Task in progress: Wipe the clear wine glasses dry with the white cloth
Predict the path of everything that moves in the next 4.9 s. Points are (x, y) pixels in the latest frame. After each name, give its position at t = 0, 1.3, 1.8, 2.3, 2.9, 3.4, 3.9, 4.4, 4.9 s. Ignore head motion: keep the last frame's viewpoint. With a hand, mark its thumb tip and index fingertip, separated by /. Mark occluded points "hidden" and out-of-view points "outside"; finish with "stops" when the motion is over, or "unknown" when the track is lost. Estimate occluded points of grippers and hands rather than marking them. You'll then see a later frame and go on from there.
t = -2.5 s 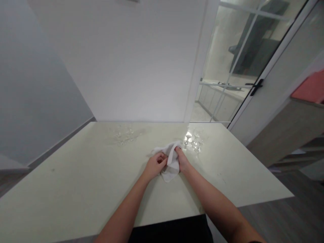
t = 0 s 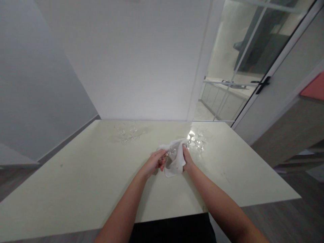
left hand: (166, 151)/(167, 157) (167, 152)/(165, 156) (170, 157)/(165, 149) (170, 156)/(167, 155) (172, 157)/(167, 151) (163, 150)/(161, 151) (165, 151)/(162, 153) (169, 156)/(168, 155) (168, 154)/(164, 152)
right hand: (181, 145)/(177, 145) (177, 147)/(176, 146) (181, 143)/(177, 145) (182, 144)/(178, 148) (185, 142)/(176, 148) (174, 151)/(176, 147) (175, 150)/(177, 146) (176, 147)/(176, 148) (175, 149)/(176, 146)

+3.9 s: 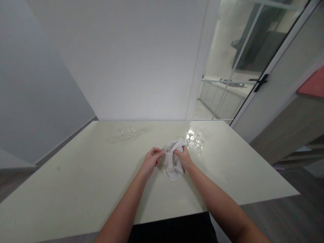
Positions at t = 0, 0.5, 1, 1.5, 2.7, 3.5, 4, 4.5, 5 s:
left hand: (164, 151)/(161, 153) (168, 155)/(168, 155) (167, 154)/(163, 152) (163, 150)/(162, 154) (167, 151)/(164, 154) (167, 151)/(164, 156) (165, 150)/(163, 157) (166, 151)/(164, 156) (168, 152)/(164, 150)
right hand: (174, 149)/(176, 145) (176, 146)/(176, 147) (174, 148)/(175, 145) (172, 151)/(174, 146) (174, 151)/(175, 147) (178, 146)/(176, 147) (177, 146)/(175, 146) (177, 146)/(176, 145) (182, 141)/(177, 145)

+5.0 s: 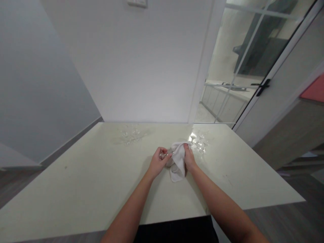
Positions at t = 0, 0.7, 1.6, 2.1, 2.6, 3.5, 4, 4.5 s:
white cloth: (178, 163) (177, 166) (177, 166) (180, 170) (180, 172) (180, 175) (179, 172) (181, 164)
left hand: (171, 154)/(167, 152) (168, 152)/(165, 153) (169, 152)/(165, 151) (170, 156)/(164, 154) (166, 151)/(160, 154) (175, 162)/(172, 154) (179, 161)/(175, 151) (173, 157)/(170, 151)
right hand: (185, 144)/(180, 147) (181, 148)/(176, 150) (181, 148)/(176, 149) (178, 156)/(178, 155) unknown

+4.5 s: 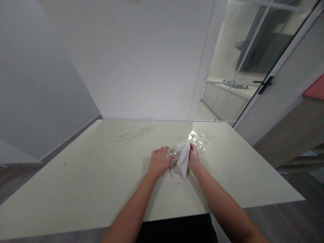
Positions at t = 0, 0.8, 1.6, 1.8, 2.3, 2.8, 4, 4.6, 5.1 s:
white cloth: (180, 163) (177, 167) (180, 173) (181, 171) (182, 171) (183, 159) (173, 167) (171, 170) (170, 173)
left hand: (173, 155)/(170, 149) (174, 158)/(172, 153) (177, 161)/(171, 152) (176, 160)/(171, 156) (178, 163)/(171, 158) (176, 157)/(167, 145) (167, 149)/(162, 144) (170, 155)/(171, 145) (170, 151)/(166, 148)
right hand: (189, 142)/(182, 147) (173, 158)/(170, 158) (173, 161)/(172, 161) (172, 165)/(171, 160) (171, 166)/(171, 164) (184, 146)/(177, 148) (173, 162)/(167, 158) unknown

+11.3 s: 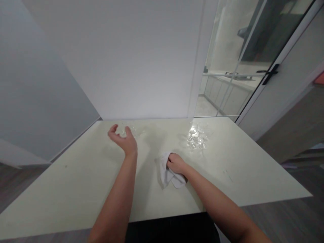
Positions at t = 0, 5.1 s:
white cloth: (170, 173) (181, 155)
clear wine glass: (135, 130) (175, 154)
left hand: (132, 128)/(121, 123) (177, 149)/(177, 158)
right hand: (166, 161)/(163, 162) (185, 140)/(184, 141)

